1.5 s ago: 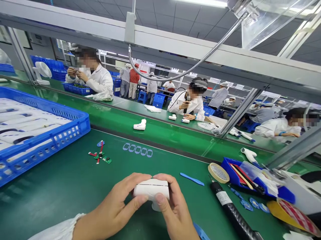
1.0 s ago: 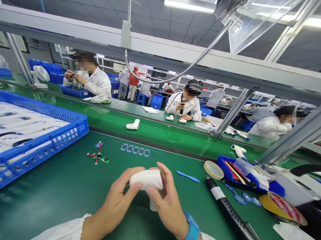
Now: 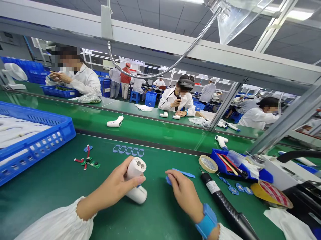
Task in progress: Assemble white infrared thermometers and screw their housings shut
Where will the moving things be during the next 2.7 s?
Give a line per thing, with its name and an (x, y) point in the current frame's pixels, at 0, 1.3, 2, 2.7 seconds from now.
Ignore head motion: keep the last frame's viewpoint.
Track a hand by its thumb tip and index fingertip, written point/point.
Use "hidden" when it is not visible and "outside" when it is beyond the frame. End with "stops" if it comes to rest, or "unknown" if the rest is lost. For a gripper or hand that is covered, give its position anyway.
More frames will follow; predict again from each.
white infrared thermometer: (136, 180) (140, 185) (148, 178) (146, 175)
blue battery cap: (169, 180) (150, 185) (170, 174) (172, 165)
left hand: (144, 174)/(142, 171) (145, 189)/(145, 188) (147, 187)/(148, 178) (129, 154)/(144, 162)
right hand: (169, 173)/(164, 173) (139, 189)/(136, 174) (149, 178)/(151, 169) (157, 169)/(163, 167)

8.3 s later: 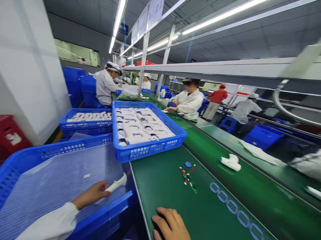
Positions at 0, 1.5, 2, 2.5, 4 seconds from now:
white thermometer housing half: (116, 185) (182, 169) stops
white infrared thermometer: hidden hidden (148, 129) (255, 238) (241, 230)
blue battery cap: hidden hidden (151, 111) outside outside

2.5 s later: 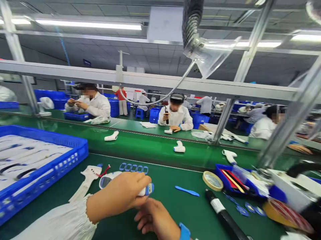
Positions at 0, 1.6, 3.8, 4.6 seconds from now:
white infrared thermometer: (120, 182) (126, 183) hidden (150, 208)
black electric screwdriver: (223, 217) (223, 217) (223, 217) (226, 190)
blue battery cap: (150, 189) (142, 219) hidden outside
left hand: (145, 192)/(147, 187) (135, 222)/(151, 202) unknown
right hand: (140, 194)/(133, 209) (135, 210)/(137, 215) (246, 218)/(223, 208) (248, 190)/(223, 170)

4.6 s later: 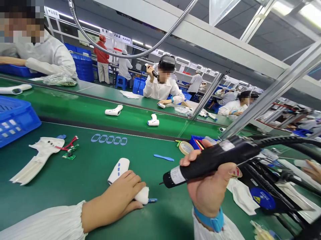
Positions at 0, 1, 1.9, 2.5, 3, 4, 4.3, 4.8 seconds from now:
white infrared thermometer: (124, 177) (124, 176) (124, 176) (121, 173) (115, 170) (117, 166) stops
black electric screwdriver: (208, 162) (164, 157) (191, 159) (200, 191) (195, 171) stops
blue plastic pry tool: (164, 157) (164, 157) (164, 157) (164, 157) (154, 161) (144, 173) (146, 172) (150, 171)
blue battery cap: (152, 200) (152, 199) (152, 200) (152, 189) (145, 185) (145, 180) stops
left hand: (144, 204)/(147, 189) (145, 204)/(146, 189) (143, 203)/(150, 187) (140, 191)/(149, 178) (132, 183)/(143, 175) (139, 183)/(142, 175) stops
right hand: (233, 162)/(207, 142) (177, 157)/(160, 149) (193, 169)/(184, 149) (202, 183)/(189, 181) (158, 163)/(159, 166) (144, 174)/(143, 177) (143, 173)/(142, 175) (141, 173)/(143, 173)

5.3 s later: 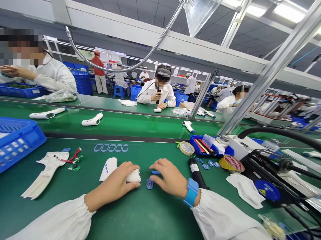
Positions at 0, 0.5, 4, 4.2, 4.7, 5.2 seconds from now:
white infrared thermometer: (115, 172) (114, 169) (104, 214) (111, 207) (121, 192) (117, 185)
blue plastic pry tool: (156, 173) hidden (162, 173) stops
blue battery cap: (150, 184) (154, 177) (174, 155) stops
left hand: (140, 181)/(142, 171) (124, 163)/(123, 153) outside/(79, 225) (94, 185)/(100, 174) (119, 170)/(121, 180) (116, 167)/(118, 178)
right hand: (152, 179)/(150, 170) (153, 169)/(150, 175) (111, 189)/(113, 179) (110, 184)/(108, 176) (118, 172)/(118, 173) (129, 171)/(126, 175)

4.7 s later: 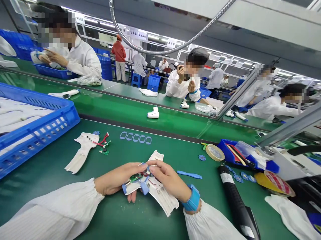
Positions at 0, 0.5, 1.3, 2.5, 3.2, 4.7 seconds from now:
white infrared thermometer: (150, 187) (146, 179) (145, 172) (145, 169) (145, 169) (147, 167)
left hand: (149, 164)/(148, 174) (144, 160)/(145, 171) (142, 157)/(145, 159) (140, 153)/(143, 155) (141, 153)/(144, 156) (136, 153)/(143, 158)
right hand: (149, 167)/(146, 166) (159, 168)/(155, 171) (163, 168)/(157, 165) (161, 166)/(158, 167) (158, 167)/(161, 167) (175, 159)/(164, 158)

